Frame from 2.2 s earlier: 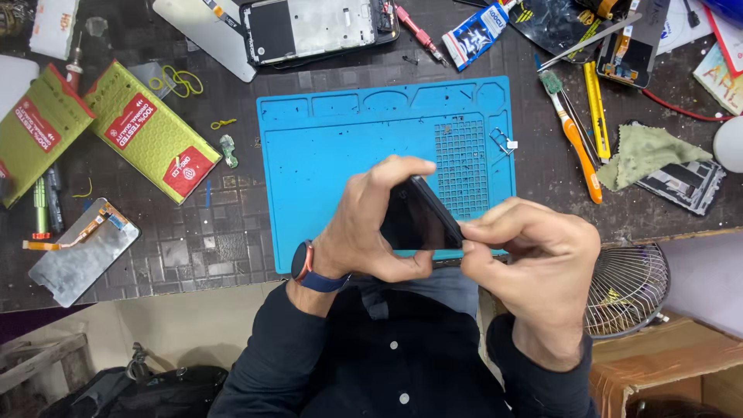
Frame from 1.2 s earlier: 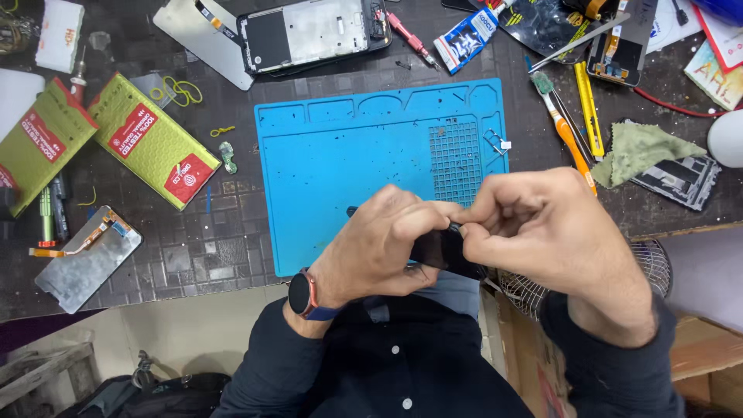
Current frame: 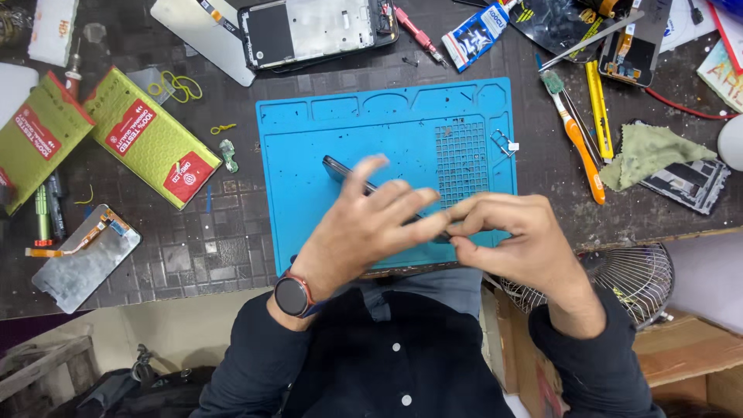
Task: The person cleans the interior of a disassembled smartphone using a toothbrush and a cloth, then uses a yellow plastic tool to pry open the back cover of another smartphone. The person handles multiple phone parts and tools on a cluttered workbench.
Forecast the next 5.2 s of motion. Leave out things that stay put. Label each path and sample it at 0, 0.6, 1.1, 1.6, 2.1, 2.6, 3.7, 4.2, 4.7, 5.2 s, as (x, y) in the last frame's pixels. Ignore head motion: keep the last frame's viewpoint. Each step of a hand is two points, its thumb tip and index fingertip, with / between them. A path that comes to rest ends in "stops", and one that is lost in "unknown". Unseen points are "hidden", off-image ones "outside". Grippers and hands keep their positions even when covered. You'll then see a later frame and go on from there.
black smartphone body with white battery: (385, 197) (387, 205) (376, 198) (370, 198) (371, 197) (371, 195) (365, 193) (384, 196) (405, 199) (373, 188)
black phone back cover: (388, 195) (390, 203) (378, 196) (374, 196) (373, 194) (373, 193) (371, 187) (388, 194) (409, 197) (382, 181)
left hand: (416, 219)/(435, 214) (387, 221)/(346, 147) (363, 180)/(335, 139) (358, 180)/(333, 140) (356, 179)/(332, 140) (350, 177)/(331, 137) (339, 175)/(316, 122) (250, 82)/(248, 28) (359, 156)/(337, 107) (333, 165)/(377, 127)
right hand: (457, 245)/(460, 234) (446, 249)/(448, 237) (440, 247)/(438, 234) (420, 238)/(422, 227) (405, 222)/(401, 204) (392, 210)/(394, 198) (386, 235)/(396, 192) (401, 226)/(407, 201) (420, 230)/(429, 203) (397, 242)/(414, 196)

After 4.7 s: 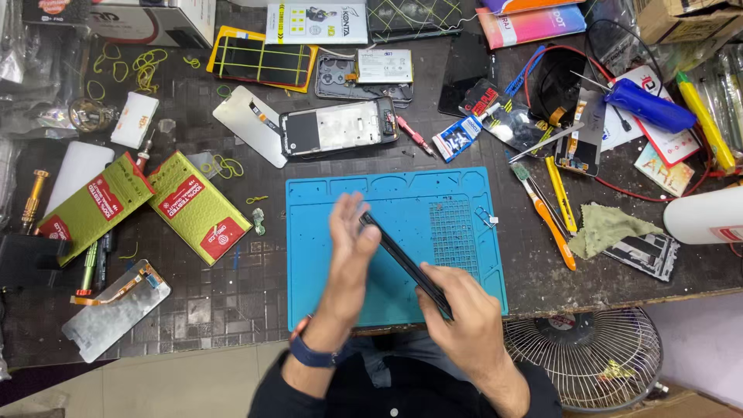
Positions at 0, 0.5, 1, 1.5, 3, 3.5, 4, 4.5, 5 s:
black smartphone body with white battery: (406, 265) (380, 255) (369, 254) (357, 258) (354, 261) (339, 269) (361, 247) (437, 273) (432, 285)
black phone back cover: (410, 262) (388, 250) (387, 242) (372, 243) (442, 216) (389, 247) (391, 241) (394, 235) (391, 223)
left hand: (370, 228)/(352, 193) (348, 236)/(382, 209) (336, 232)/(380, 203) (344, 228)/(367, 208) (346, 246)/(365, 211) (310, 257)/(329, 206) (350, 251)/(334, 208) (407, 306)/(385, 246) (376, 256)/(356, 199)
right hand: (420, 291)/(426, 267) (400, 300)/(414, 260) (410, 282)/(414, 251) (426, 241)/(408, 218) (461, 231)/(461, 207) (399, 233)/(387, 219) (420, 224)/(414, 200) (494, 275)/(473, 258) (478, 287)/(461, 274)

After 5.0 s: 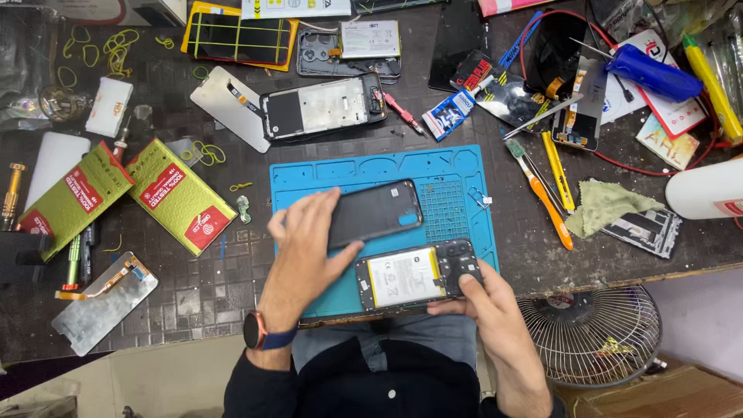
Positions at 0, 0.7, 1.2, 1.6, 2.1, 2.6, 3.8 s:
black smartphone body with white battery: (418, 275) (402, 253) (394, 257) (396, 258) (392, 258) stops
black phone back cover: (371, 214) (362, 192) stops
pink precision screwdriver: (403, 114) (403, 114) (403, 114) (399, 116) (429, 87) (520, 158) (426, 226)
left hand: (359, 248)/(335, 191) (383, 292)/(373, 223) (378, 295)/(378, 236) (379, 292)/(379, 237) (374, 290)/(373, 236) (373, 286)/(369, 234) (378, 291)/(379, 236)
right hand: (464, 275)/(447, 262) (437, 261)/(457, 232) (440, 256)/(453, 232) (402, 129)/(406, 108) (436, 103)/(448, 92) (490, 166)/(522, 147) (421, 232)/(431, 212)

